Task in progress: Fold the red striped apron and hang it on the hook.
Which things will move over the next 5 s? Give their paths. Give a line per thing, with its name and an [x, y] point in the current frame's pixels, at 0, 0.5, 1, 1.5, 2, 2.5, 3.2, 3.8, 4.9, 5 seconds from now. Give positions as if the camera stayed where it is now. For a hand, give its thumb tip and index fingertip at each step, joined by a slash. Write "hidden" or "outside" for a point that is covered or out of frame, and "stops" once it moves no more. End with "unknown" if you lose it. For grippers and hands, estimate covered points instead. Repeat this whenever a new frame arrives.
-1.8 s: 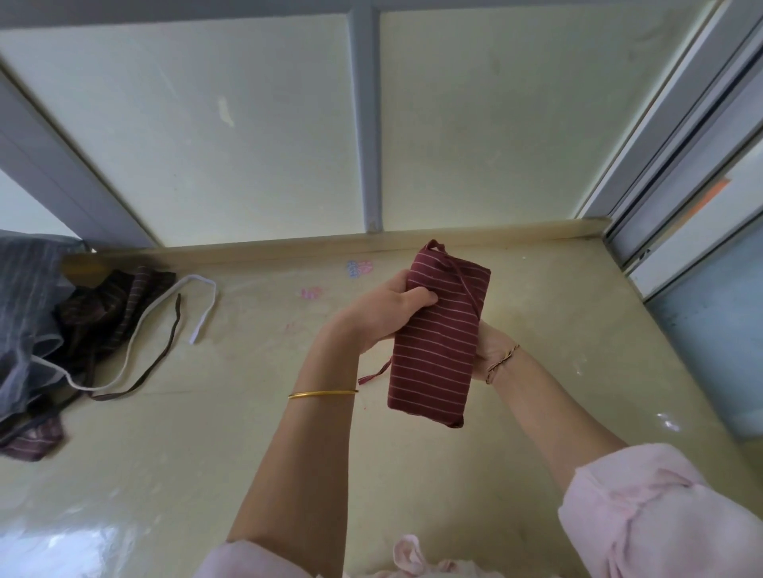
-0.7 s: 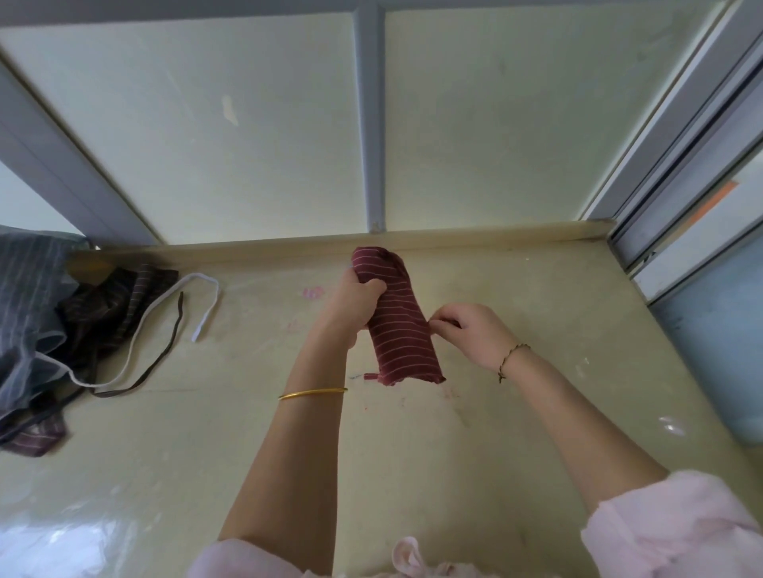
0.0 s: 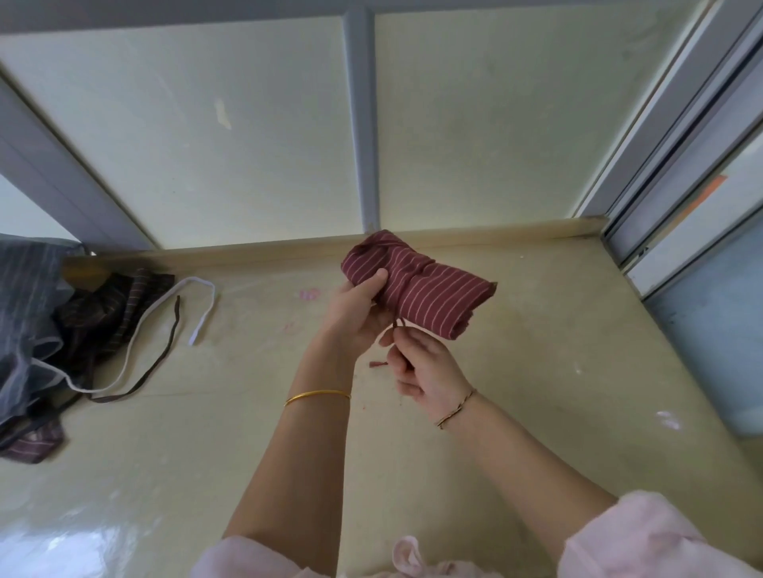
red striped apron: [417, 284] [438, 288] [424, 299] [420, 339] [431, 341] [426, 352] [424, 378] [422, 386] stops
left hand: [389, 275]/[393, 277] [403, 276]/[414, 279] [396, 292]/[404, 304] [383, 320]/[374, 342] [421, 329]/[430, 325] [415, 325]/[422, 314] [404, 338]/[410, 337] [402, 354]/[404, 338] [412, 348]/[413, 358] [413, 350]/[416, 352]
right hand: [392, 330]/[385, 347] [434, 304]/[422, 309] [444, 269]/[407, 308] [421, 331]/[414, 343] [412, 355]/[410, 356] [410, 345]/[405, 358] [437, 347]/[445, 359] [432, 340]/[433, 355] [419, 355]/[415, 332] [429, 350]/[422, 329]

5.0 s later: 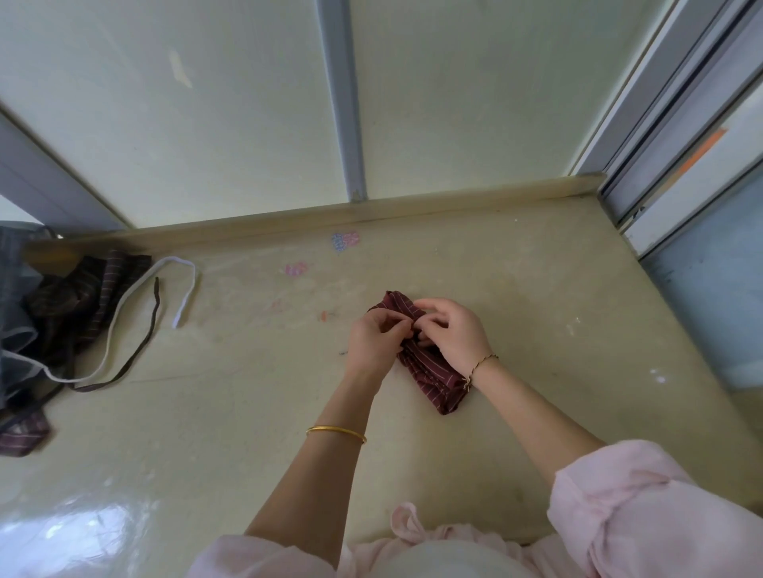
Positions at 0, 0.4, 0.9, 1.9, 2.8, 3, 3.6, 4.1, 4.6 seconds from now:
red striped apron: [422, 358] [423, 355] [413, 348] [395, 351] [386, 349] [387, 348] [389, 354] stops
left hand: [405, 322]/[409, 324] [408, 323]/[410, 329] [403, 326]/[403, 321] [374, 328]/[371, 324] [348, 337]/[363, 347] [352, 335]/[361, 340] [392, 329]/[390, 323] [377, 326]/[381, 325] [382, 324]/[377, 321]
right hand: [422, 321]/[414, 300] [418, 309]/[419, 328] [428, 318]/[416, 316] [392, 324]/[390, 329] [405, 321]/[399, 328] [404, 320]/[400, 327] [387, 325]/[388, 327] [389, 320]/[373, 315] [389, 317]/[383, 319]

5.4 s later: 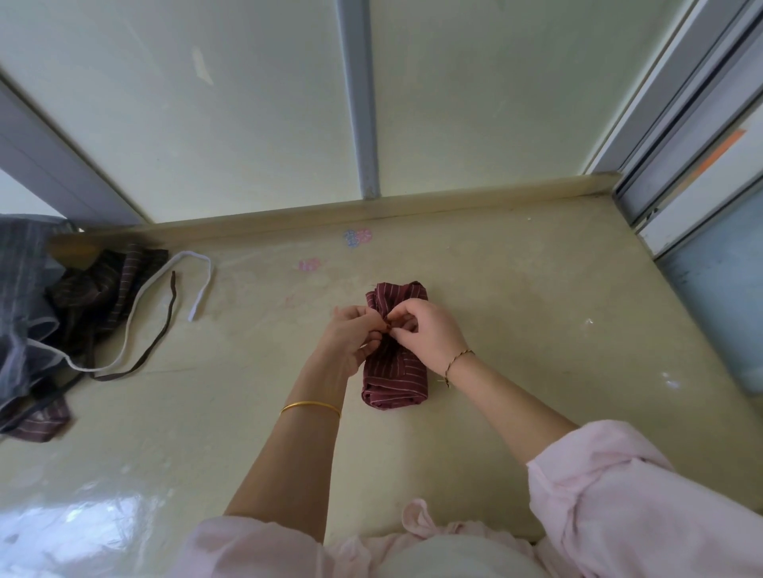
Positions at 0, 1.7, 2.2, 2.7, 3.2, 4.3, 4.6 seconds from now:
red striped apron: [395, 349] [399, 349] [394, 349] [396, 342] [415, 197] hidden hidden
left hand: [385, 330]/[379, 320] [375, 324]/[382, 318] [372, 331]/[372, 333] [399, 332]/[373, 310] [391, 206]/[393, 174] unknown
right hand: [393, 327]/[388, 319] [395, 327]/[383, 321] [402, 327]/[399, 326] [416, 325]/[425, 315] [431, 216]/[414, 159] unknown

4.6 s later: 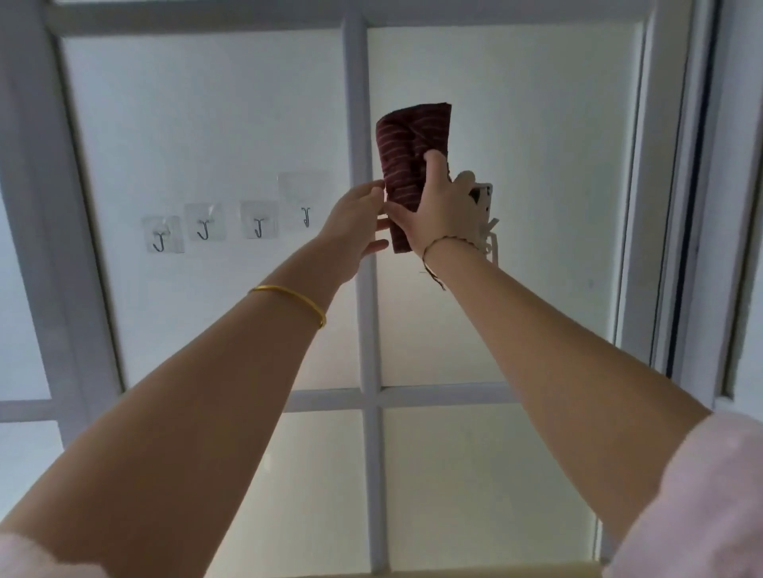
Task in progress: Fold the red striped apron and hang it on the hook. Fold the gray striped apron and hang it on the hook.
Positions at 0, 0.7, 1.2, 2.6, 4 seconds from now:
red striped apron: [412, 170] [410, 255] [396, 312] stops
left hand: [378, 191]/[390, 183] [377, 283]/[390, 273] [304, 510]/[315, 497] outside outside
right hand: [386, 199]/[431, 155] [399, 295]/[422, 247] [344, 500]/[338, 479] outside outside

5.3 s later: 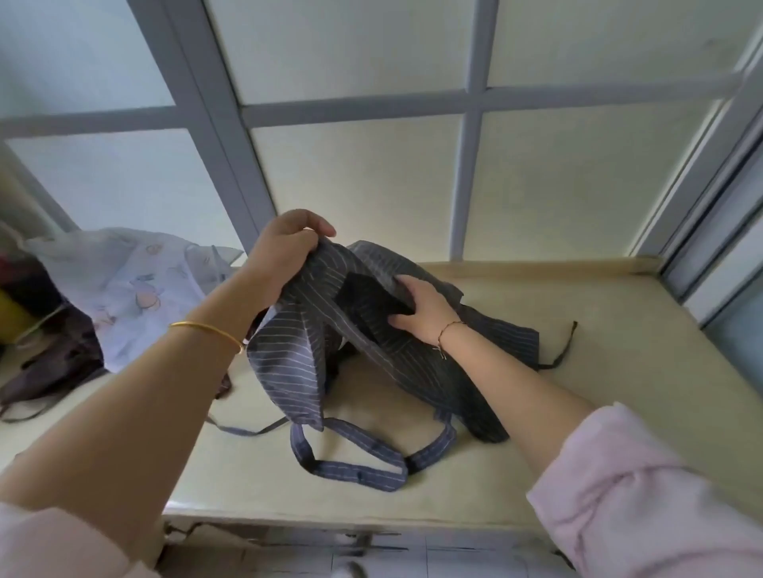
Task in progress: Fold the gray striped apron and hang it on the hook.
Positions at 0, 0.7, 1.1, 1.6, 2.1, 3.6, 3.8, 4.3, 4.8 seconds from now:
gray striped apron: [376, 328] [401, 280] [436, 326] [460, 343] [434, 343] outside outside outside [378, 566]
left hand: [308, 243]/[334, 235] [240, 166]/[264, 130] [421, 178]/[432, 146] [451, 314]/[429, 281] [411, 221]/[407, 215] [417, 559]/[412, 565] [391, 544]/[394, 528] [368, 540]/[380, 532] [273, 418]/[283, 421]
right hand: [387, 316]/[394, 279] [519, 185]/[507, 182] [437, 233]/[458, 158] [515, 224]/[501, 219] [449, 223]/[493, 159] [592, 492]/[582, 502] [567, 553]/[548, 541] [567, 572]/[557, 575] [423, 397]/[430, 408]

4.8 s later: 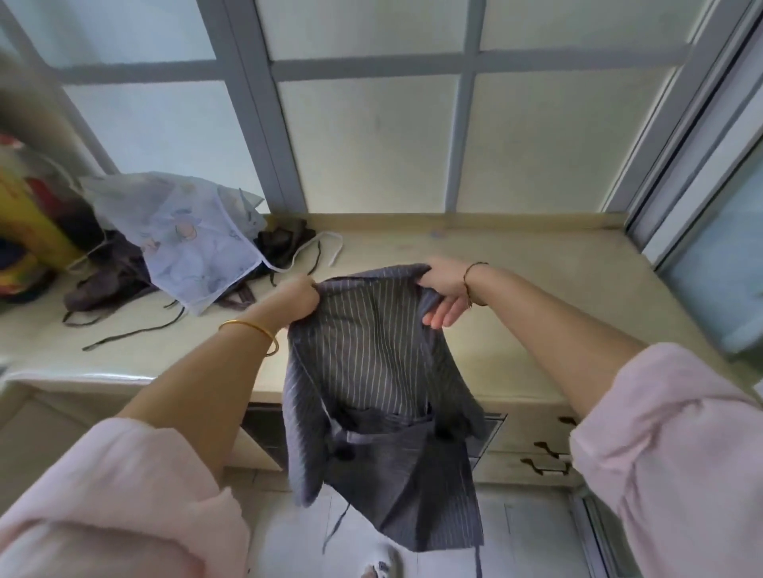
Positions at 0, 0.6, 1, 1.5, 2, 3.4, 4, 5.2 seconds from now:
gray striped apron: [381, 399] [293, 262] [275, 40] [463, 306] [464, 302] [452, 298] [460, 291] [473, 262]
left hand: [306, 296]/[312, 304] [202, 119]/[204, 100] [327, 31]/[330, 12] [496, 264]/[487, 256] [420, 270]/[417, 259] [448, 283]/[445, 264] [512, 337]/[506, 333] [482, 231]/[475, 242]
right hand: [419, 278]/[424, 294] [259, 88]/[254, 94] outside [566, 248]/[579, 241] [494, 237]/[495, 237] [519, 295]/[515, 290] [559, 367]/[548, 368] [588, 270]/[600, 278]

